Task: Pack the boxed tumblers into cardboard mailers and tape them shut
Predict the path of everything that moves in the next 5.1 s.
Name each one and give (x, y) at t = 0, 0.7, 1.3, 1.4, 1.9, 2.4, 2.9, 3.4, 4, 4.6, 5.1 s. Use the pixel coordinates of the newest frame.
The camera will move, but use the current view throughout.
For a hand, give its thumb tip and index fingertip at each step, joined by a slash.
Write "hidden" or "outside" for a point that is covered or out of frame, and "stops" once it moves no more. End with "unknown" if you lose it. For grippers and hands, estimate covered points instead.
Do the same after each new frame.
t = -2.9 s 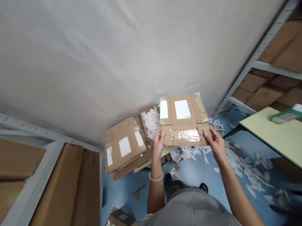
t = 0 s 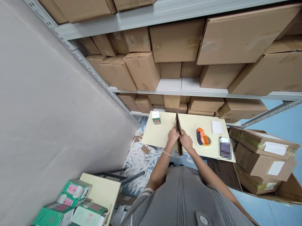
left hand: (179, 133)/(177, 129) (167, 131)/(159, 126) (170, 131)/(165, 126) (169, 130)/(165, 125) (169, 129)/(169, 127) (169, 134)/(169, 131) (176, 132)/(172, 128) (172, 136)/(172, 129) (172, 145)/(170, 132) (169, 135)/(165, 126) (168, 133)/(172, 120)
right hand: (181, 136)/(182, 130) (195, 133)/(193, 129) (194, 127)/(195, 120) (194, 129)/(200, 122) (198, 133)/(198, 131) (197, 136)/(197, 134) (191, 131)/(194, 129) (194, 134)/(189, 133) (199, 144)/(194, 138) (196, 138)/(198, 131) (195, 135)/(193, 122)

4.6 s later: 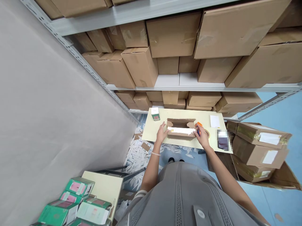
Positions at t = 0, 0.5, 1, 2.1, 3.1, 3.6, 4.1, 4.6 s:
orange and blue tape dispenser: (201, 129) (201, 129) (201, 129) (205, 126) (208, 108) (172, 124) (173, 128) (177, 129)
left hand: (168, 130)/(164, 121) (168, 128)/(171, 115) (166, 131)/(171, 124) (184, 133)/(183, 125) (182, 133)/(183, 125) (181, 128)/(183, 125) (175, 117)/(181, 122) (179, 120)/(181, 125)
right hand: (195, 131)/(196, 124) (194, 129)/(191, 116) (194, 132)/(189, 125) (197, 136)/(197, 133) (212, 126)/(210, 125) (199, 118)/(195, 120) (194, 121)/(191, 122) (196, 123)/(195, 126)

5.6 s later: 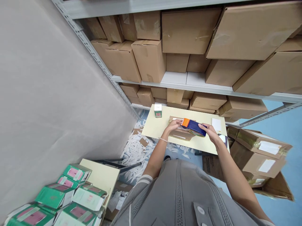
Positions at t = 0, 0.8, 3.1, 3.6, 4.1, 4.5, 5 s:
orange and blue tape dispenser: (193, 127) (208, 127) (179, 123) (181, 121) (184, 118) (189, 118) (212, 119)
left hand: (182, 125)/(182, 126) (184, 120)/(182, 123) (172, 126)/(170, 122) (171, 120)/(170, 119) (173, 119)/(172, 116) stops
right hand: (199, 125)/(200, 130) (211, 125)/(215, 130) (179, 123)/(185, 124) (180, 120)/(186, 122) (182, 117)/(189, 120) (187, 117)/(196, 120) (212, 120)/(221, 121)

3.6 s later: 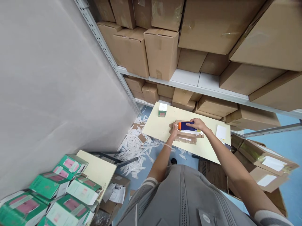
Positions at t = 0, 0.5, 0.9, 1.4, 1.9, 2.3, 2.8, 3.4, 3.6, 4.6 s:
orange and blue tape dispenser: (187, 126) (191, 124) (197, 124) (223, 129) (222, 131) (221, 133) (212, 131) (211, 134) (211, 133) (207, 142)
left hand: (175, 122)/(174, 121) (177, 121)/(177, 118) (177, 121)/(177, 117) (180, 120)/(178, 116) (180, 121)/(179, 117) (180, 121)/(179, 117) (179, 121)/(179, 117) (201, 132)/(201, 124) stops
right hand: (186, 124)/(191, 127) (188, 122)/(195, 125) (194, 123)/(203, 126) (221, 129)/(230, 131) unknown

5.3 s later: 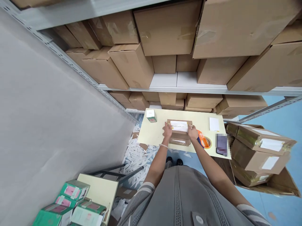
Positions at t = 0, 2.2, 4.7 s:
brown cardboard mailer box: (179, 131) (179, 125) (174, 137)
left hand: (170, 125)/(165, 122) (157, 124)/(166, 123) unknown
right hand: (190, 126)/(191, 127) (210, 129)/(198, 130) (191, 137)/(185, 136)

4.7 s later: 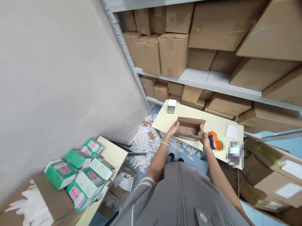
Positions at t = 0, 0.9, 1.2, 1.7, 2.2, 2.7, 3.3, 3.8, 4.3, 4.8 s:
brown cardboard mailer box: (190, 129) (191, 129) (175, 121) (119, 165) (65, 210) (55, 200) (58, 193) (68, 186) (69, 186) (66, 187)
right hand: (207, 132)/(200, 131) (203, 128)/(203, 126) (188, 118)/(188, 113) (129, 151)/(128, 142) (70, 194)/(79, 176) (56, 190)/(71, 171) (68, 181)/(74, 165) (75, 171)/(81, 167) (75, 172)/(82, 166) (71, 174)/(79, 167)

